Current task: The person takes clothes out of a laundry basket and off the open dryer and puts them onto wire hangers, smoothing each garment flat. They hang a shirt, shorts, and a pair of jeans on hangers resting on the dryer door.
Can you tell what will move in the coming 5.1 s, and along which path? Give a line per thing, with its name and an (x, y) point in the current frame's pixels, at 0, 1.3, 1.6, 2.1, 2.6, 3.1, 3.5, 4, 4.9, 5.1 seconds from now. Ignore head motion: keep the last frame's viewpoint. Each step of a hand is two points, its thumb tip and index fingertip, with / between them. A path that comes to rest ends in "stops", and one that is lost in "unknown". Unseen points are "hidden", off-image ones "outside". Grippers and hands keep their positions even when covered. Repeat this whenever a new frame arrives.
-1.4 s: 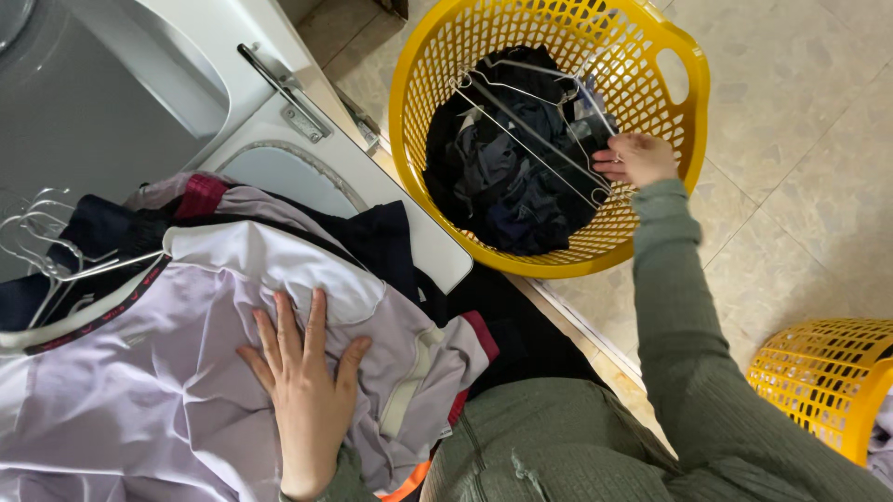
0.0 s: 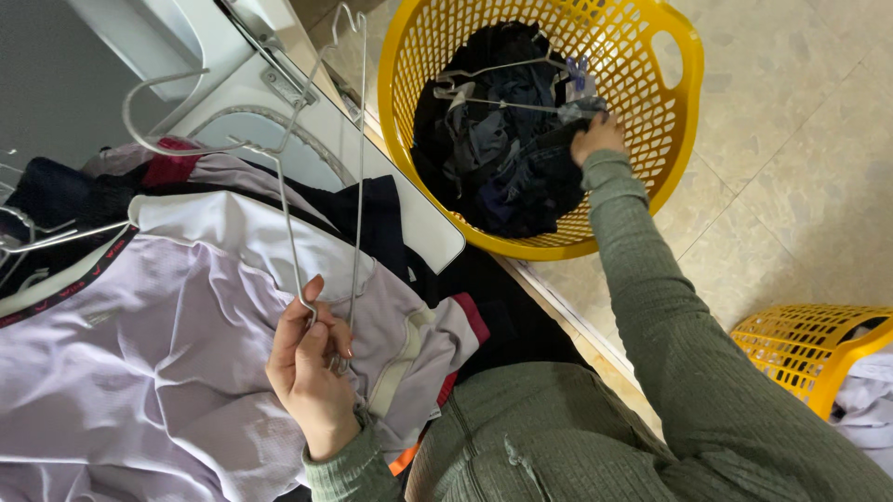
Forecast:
white wire hanger: (318, 174) (314, 178) (317, 183) (317, 188) (314, 182) (362, 226) (540, 112) (516, 116) (299, 162) (266, 156)
blue denim jeans: (544, 146) (546, 134) (558, 140) (612, 123) (642, 113) (538, 191) (671, 213) (691, 199) (518, 203) (519, 199)
left hand: (318, 331)/(318, 286) (314, 320)/(313, 279) (314, 323)/(314, 282) (315, 326)/(314, 283) (315, 321)/(313, 280) (395, 314)/(376, 291) (570, 263)/(546, 215) (584, 293)/(542, 257) (419, 284)/(399, 294) (412, 282)/(389, 289)
right hand: (575, 126)/(594, 116) (508, 168)/(547, 151) (552, 172)/(565, 168) (707, 130)/(692, 105) (828, 92)/(813, 74) (634, 181)/(622, 168) (805, 203)/(819, 187) (849, 108)/(867, 75) (586, 166)/(615, 171) (535, 240)/(547, 260)

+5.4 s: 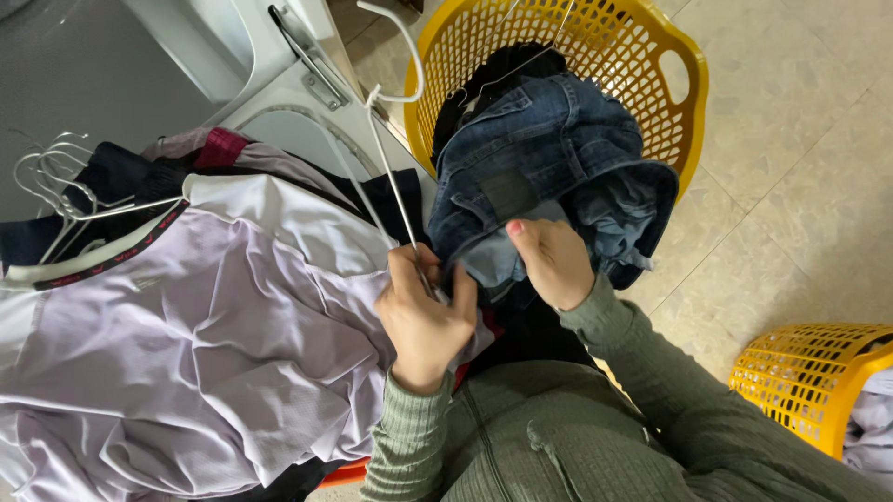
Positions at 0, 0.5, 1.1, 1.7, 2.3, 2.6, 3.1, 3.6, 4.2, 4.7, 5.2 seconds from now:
white wire hanger: (349, 125) (428, 127) (403, 136) (460, 90) (558, 88) (550, 90) (561, 99) (619, 164) (553, 186) (537, 204) (552, 206)
blue denim jeans: (544, 181) (557, 169) (545, 168) (555, 183) (560, 188) (564, 184) (560, 179) (547, 168) (526, 175) (531, 170) (536, 178)
left hand: (459, 264)/(428, 261) (488, 284)/(456, 277) (418, 268)/(432, 253) (477, 176)/(476, 152) (503, 212)/(505, 188) (495, 212)/(500, 193) (503, 210)/(512, 192) (500, 250)/(534, 229) (432, 266)/(470, 248) (520, 249)/(558, 193) (557, 247)/(611, 204)
right hand: (513, 223)/(528, 254) (549, 171)/(534, 148) (536, 239)/(513, 174) (463, 286)/(456, 228) (462, 285)/(463, 283) (487, 248)/(463, 243) (502, 212)/(473, 223) (503, 213)/(485, 207) (599, 178)/(545, 162) (585, 189)/(561, 205) (638, 200)/(598, 192)

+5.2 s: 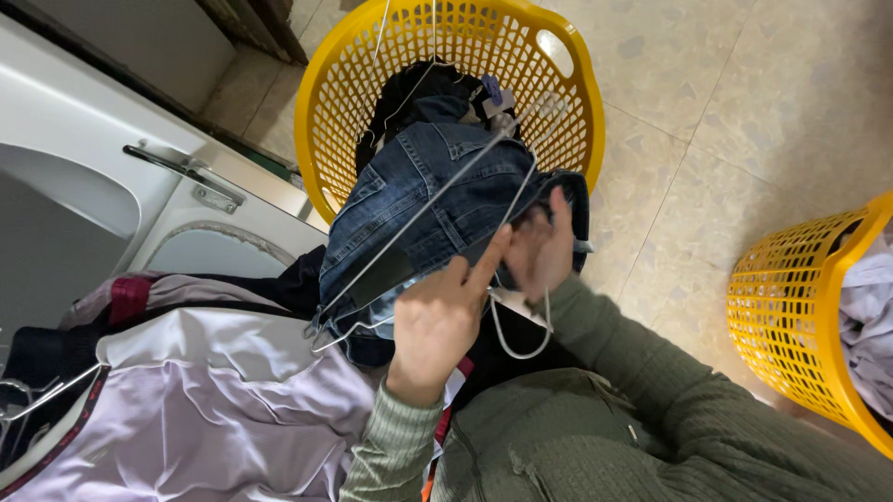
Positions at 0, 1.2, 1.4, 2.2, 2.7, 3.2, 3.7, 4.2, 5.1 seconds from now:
white wire hanger: (453, 248) (467, 262) (472, 261) (489, 232) (509, 169) (252, 234) (103, 408) (25, 451) (15, 433)
blue denim jeans: (440, 216) (444, 207) (442, 210) (446, 206) (480, 187) (417, 232) (349, 312) (315, 310) (259, 387)
left hand: (476, 282)/(505, 231) (486, 306)/(503, 256) (491, 305)/(509, 257) (485, 302)/(497, 255) (394, 322)/(379, 316) (238, 460)/(267, 447) outside outside outside
right hand: (552, 196)/(512, 199) (623, 136)/(588, 136) (613, 131)/(576, 125) (572, 158)/(531, 144) (611, 43)/(528, 65) (654, 47)/(590, 33) (479, 237)/(451, 161) (510, 223)/(487, 182) (361, 398)/(355, 356)

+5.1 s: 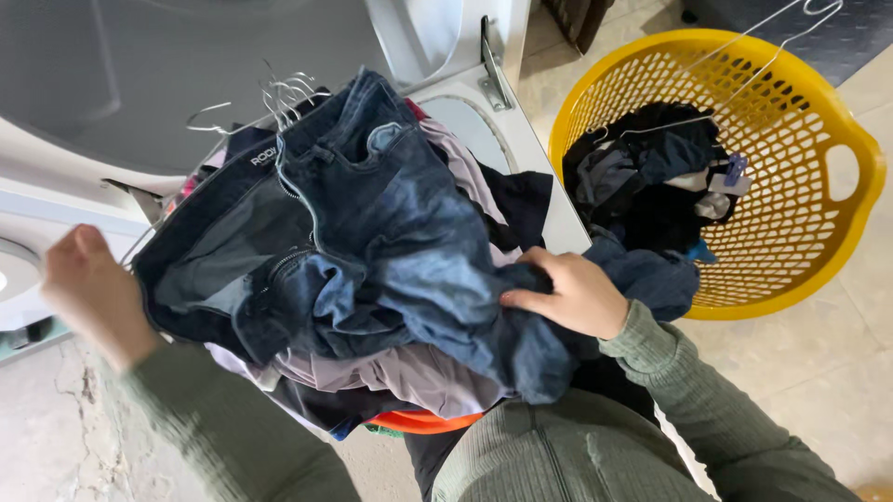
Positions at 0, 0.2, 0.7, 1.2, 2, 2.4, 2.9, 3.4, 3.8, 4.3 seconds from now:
white wire hanger: (230, 156) (241, 148) (243, 132) stops
blue denim jeans: (384, 251) (370, 254) (371, 242) (359, 250) stops
blue clothespin with white tag: (733, 173) (733, 173) (733, 173) (733, 173) (733, 173) (733, 192) (745, 175) (633, 149) (535, 107) (484, 189)
left hand: (92, 234)/(91, 234) (168, 275)/(159, 256) (418, 252)/(386, 210) (551, 245)/(557, 207) (552, 229)/(551, 206) (557, 221)/(557, 199) (550, 233)/(549, 211) (533, 242)/(531, 218) (524, 240)/(522, 210) (439, 194)/(442, 189)
right hand: (508, 303)/(518, 272) (508, 295)/(520, 269) (515, 313)/(524, 243) (563, 261)/(579, 208) (736, 149)/(773, 127) (733, 170)/(746, 176) (758, 183)/(766, 157) (666, 147)/(645, 138) (540, 117)/(525, 105) (485, 192)/(474, 174)

